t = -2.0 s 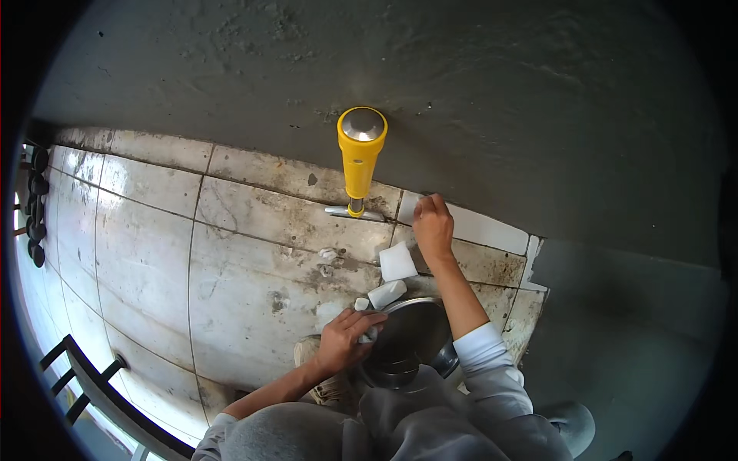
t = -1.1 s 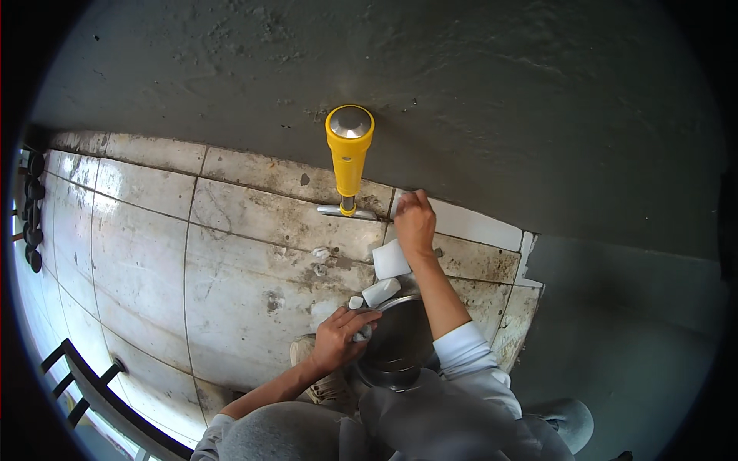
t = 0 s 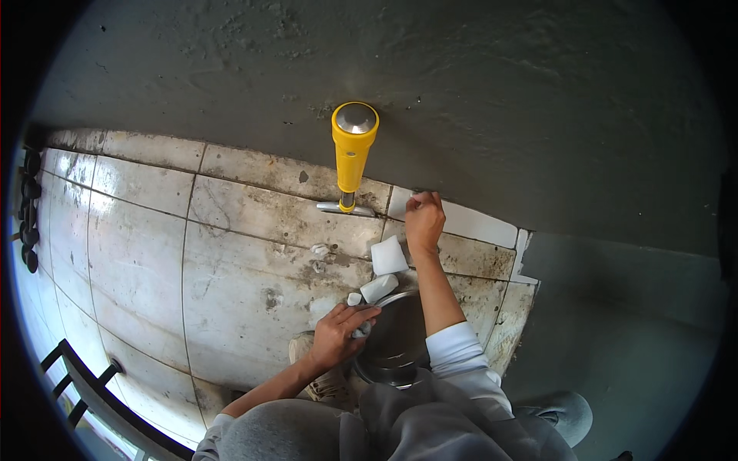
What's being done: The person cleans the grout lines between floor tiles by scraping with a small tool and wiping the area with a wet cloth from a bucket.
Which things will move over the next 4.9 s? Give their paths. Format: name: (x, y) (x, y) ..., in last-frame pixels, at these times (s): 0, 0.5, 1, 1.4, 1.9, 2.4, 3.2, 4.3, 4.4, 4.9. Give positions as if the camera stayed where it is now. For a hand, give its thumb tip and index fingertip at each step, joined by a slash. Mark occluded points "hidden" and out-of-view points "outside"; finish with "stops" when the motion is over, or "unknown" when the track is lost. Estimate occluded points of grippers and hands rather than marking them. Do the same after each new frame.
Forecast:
right hand: (413, 201)/(413, 201) (414, 200)/(414, 200) (409, 197)/(408, 199) (414, 200)/(414, 200) (408, 197)/(406, 199) (389, 199)/(388, 199) (409, 199)/(408, 201) (410, 200)/(410, 202) (410, 200)/(410, 202) (399, 198)/(399, 199)

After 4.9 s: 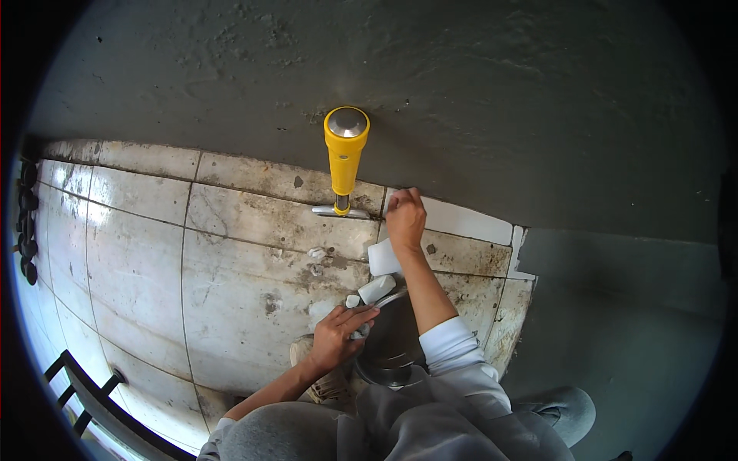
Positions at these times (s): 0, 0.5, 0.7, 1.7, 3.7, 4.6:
small white sponge scrap: (411, 194) (410, 194) (410, 194) hidden (400, 201) (396, 202)

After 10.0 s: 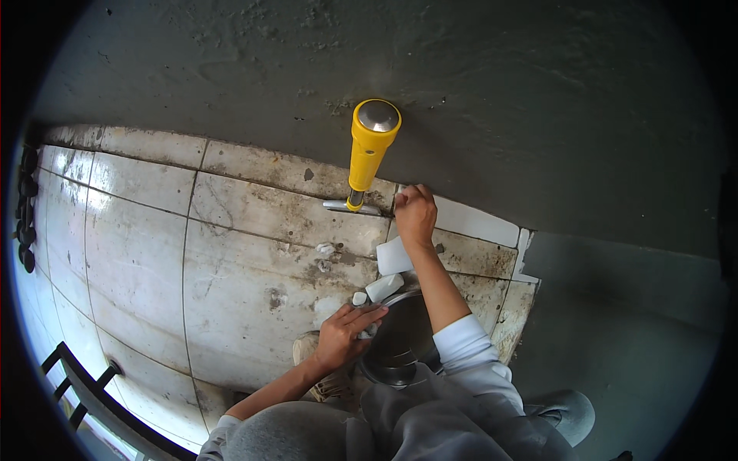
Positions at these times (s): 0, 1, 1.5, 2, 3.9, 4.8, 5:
small white sponge scrap: (401, 191) (406, 206) (404, 204) (412, 211) (441, 219) (397, 211) (418, 217)
right hand: (400, 199)/(404, 201) (408, 211)/(408, 207) (410, 213)/(408, 211) (422, 222)/(417, 218) (443, 222)/(440, 216) (406, 216)/(400, 212) (421, 220)/(413, 217)

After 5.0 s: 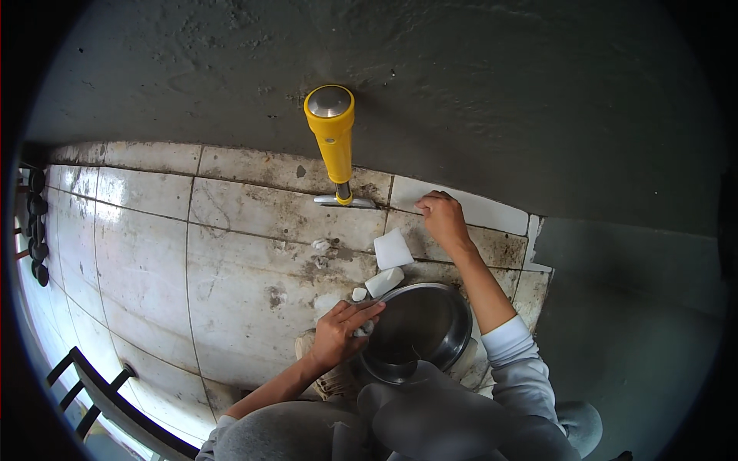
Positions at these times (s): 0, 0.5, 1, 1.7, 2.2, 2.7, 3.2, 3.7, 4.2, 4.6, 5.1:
small white sponge scrap: (420, 207) (417, 208) (406, 203) (417, 206) (442, 210) (431, 201) (430, 192) stops
right hand: (423, 210)/(415, 207) (421, 214)/(410, 209) (417, 211)/(406, 205) (423, 210)/(413, 207) (445, 215)/(434, 211) (434, 208)/(429, 202) (434, 199)/(431, 193) (429, 203)/(423, 194) stops

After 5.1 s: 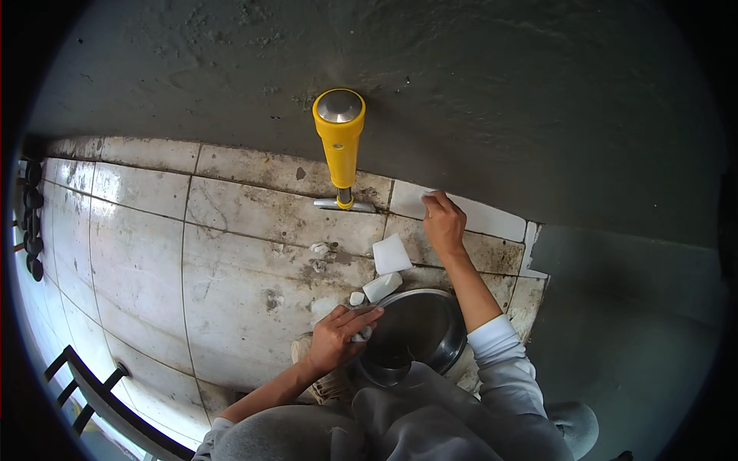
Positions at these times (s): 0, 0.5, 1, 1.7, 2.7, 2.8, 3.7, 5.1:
small white sponge scrap: (427, 196) (423, 193) (420, 195) (416, 193) (410, 193) (410, 189) (405, 195) (399, 191)
right hand: (430, 210)/(424, 201) (426, 207)/(422, 198) (424, 209)/(418, 199) (422, 207)/(416, 197) (417, 207)/(411, 198) (416, 203)/(411, 194) (410, 205)/(406, 199) (406, 203)/(404, 196)

